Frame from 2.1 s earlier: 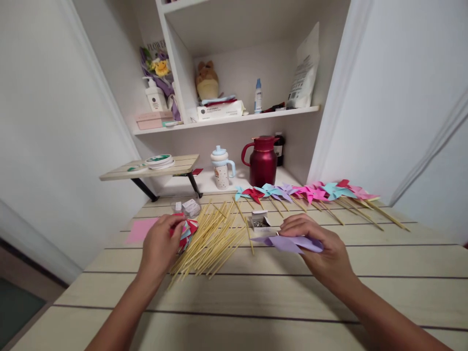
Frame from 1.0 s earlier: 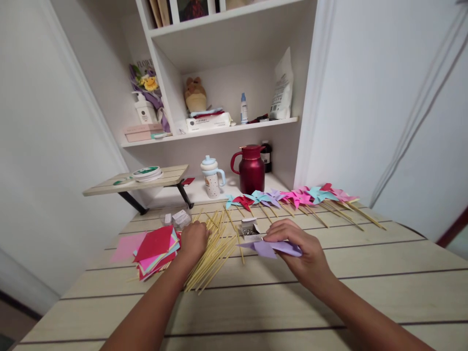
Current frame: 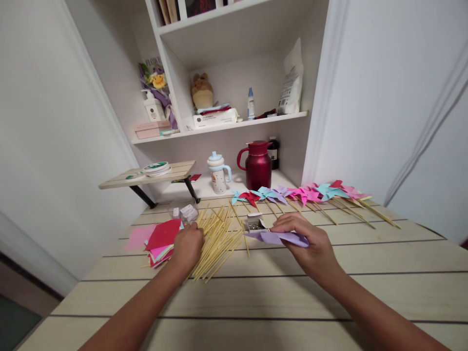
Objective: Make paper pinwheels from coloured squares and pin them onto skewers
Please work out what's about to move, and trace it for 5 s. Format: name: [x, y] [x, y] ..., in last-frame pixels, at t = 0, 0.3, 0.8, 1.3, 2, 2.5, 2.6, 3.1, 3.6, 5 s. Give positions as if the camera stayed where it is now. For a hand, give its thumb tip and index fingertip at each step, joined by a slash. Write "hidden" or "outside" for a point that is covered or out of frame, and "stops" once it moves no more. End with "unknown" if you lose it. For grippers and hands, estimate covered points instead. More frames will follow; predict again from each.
bamboo skewer: hidden hidden hidden [215, 220] [230, 236] [238, 227] [242, 227] [251, 239] [254, 242] [255, 241]
left hand: [200, 239]/[201, 242] [207, 233]/[205, 239] [205, 236]/[206, 242] [221, 219]/[222, 222] [230, 221]/[229, 220] [241, 225]/[239, 219] [244, 227]/[241, 221] [257, 236]/[260, 232] [260, 242]/[265, 237] [255, 244]/[266, 235]

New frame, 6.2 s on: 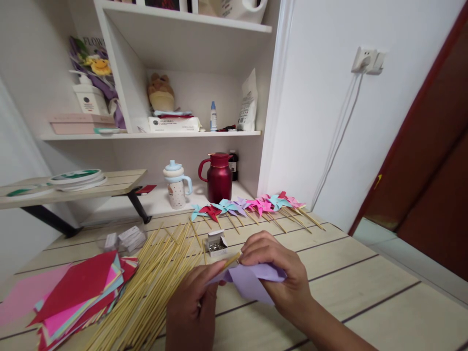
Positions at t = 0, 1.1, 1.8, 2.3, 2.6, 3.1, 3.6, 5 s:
purple paper pinwheel: [249, 278] [249, 279] [249, 279] [251, 279] [256, 283] [265, 284] [264, 286] [277, 277]
bamboo skewer: [215, 276] [215, 275] [215, 275] [214, 276] [217, 278] [220, 285] [223, 285] [219, 278]
left hand: [213, 279]/[225, 264] [215, 282]/[228, 266] [215, 281]/[227, 265] [211, 287]/[225, 266] [209, 293]/[224, 271] [217, 298]/[225, 278] [219, 299]/[230, 278] [201, 282]/[212, 271]
right hand: [247, 267]/[242, 267] [248, 269]/[243, 268] [249, 269]/[243, 268] [247, 273]/[243, 269] [249, 274]/[246, 272] [261, 278]/[263, 261] [258, 273]/[252, 273] [264, 270]/[264, 263]

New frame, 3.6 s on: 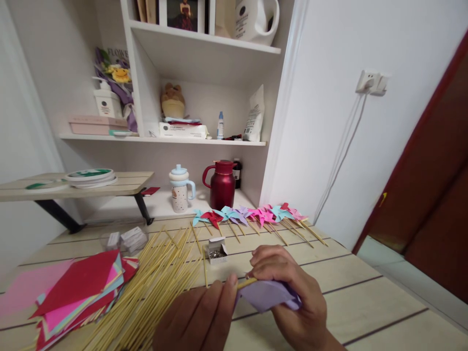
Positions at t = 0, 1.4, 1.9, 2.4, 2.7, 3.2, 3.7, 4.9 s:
purple paper pinwheel: [266, 294] [280, 286] [283, 290] [288, 287] [266, 273] [263, 265] [251, 263] [246, 291]
bamboo skewer: [225, 291] [221, 284] [225, 286] [228, 288] [227, 284] [226, 280] [219, 270] [222, 273]
left hand: [222, 303]/[232, 285] [204, 286]/[215, 276] unknown
right hand: [260, 281]/[255, 280] [266, 279]/[267, 271] [276, 286]/[269, 275] [279, 287]/[287, 261] [262, 273]/[274, 259] [253, 267]/[265, 260] [247, 265]/[253, 257] [251, 284]/[243, 280]

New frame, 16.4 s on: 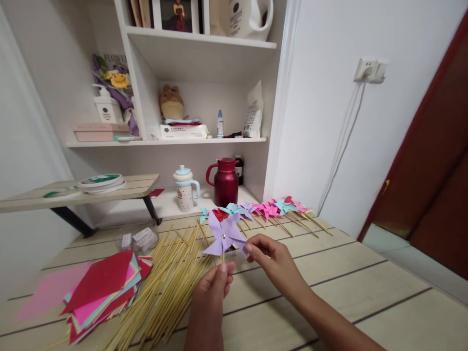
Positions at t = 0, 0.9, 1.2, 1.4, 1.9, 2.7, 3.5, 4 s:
purple paper pinwheel: [224, 235] [204, 232] [208, 232] [205, 232] [213, 217] [263, 204] [257, 208] [253, 210]
bamboo skewer: [223, 264] [214, 272] [218, 272] [217, 271] [227, 252] [271, 227] [268, 228] [266, 229]
left hand: [230, 263]/[234, 263] [213, 259]/[220, 256] [214, 258]/[222, 257] [214, 258]/[223, 256] [211, 262]/[211, 253] [239, 269]/[240, 273] [258, 303]/[268, 314] [257, 304]/[266, 314]
right hand: [247, 246]/[247, 254] [222, 286]/[218, 297] [217, 298]/[227, 311] [219, 295]/[228, 308] [234, 269]/[237, 282] [270, 239]/[271, 235] unknown

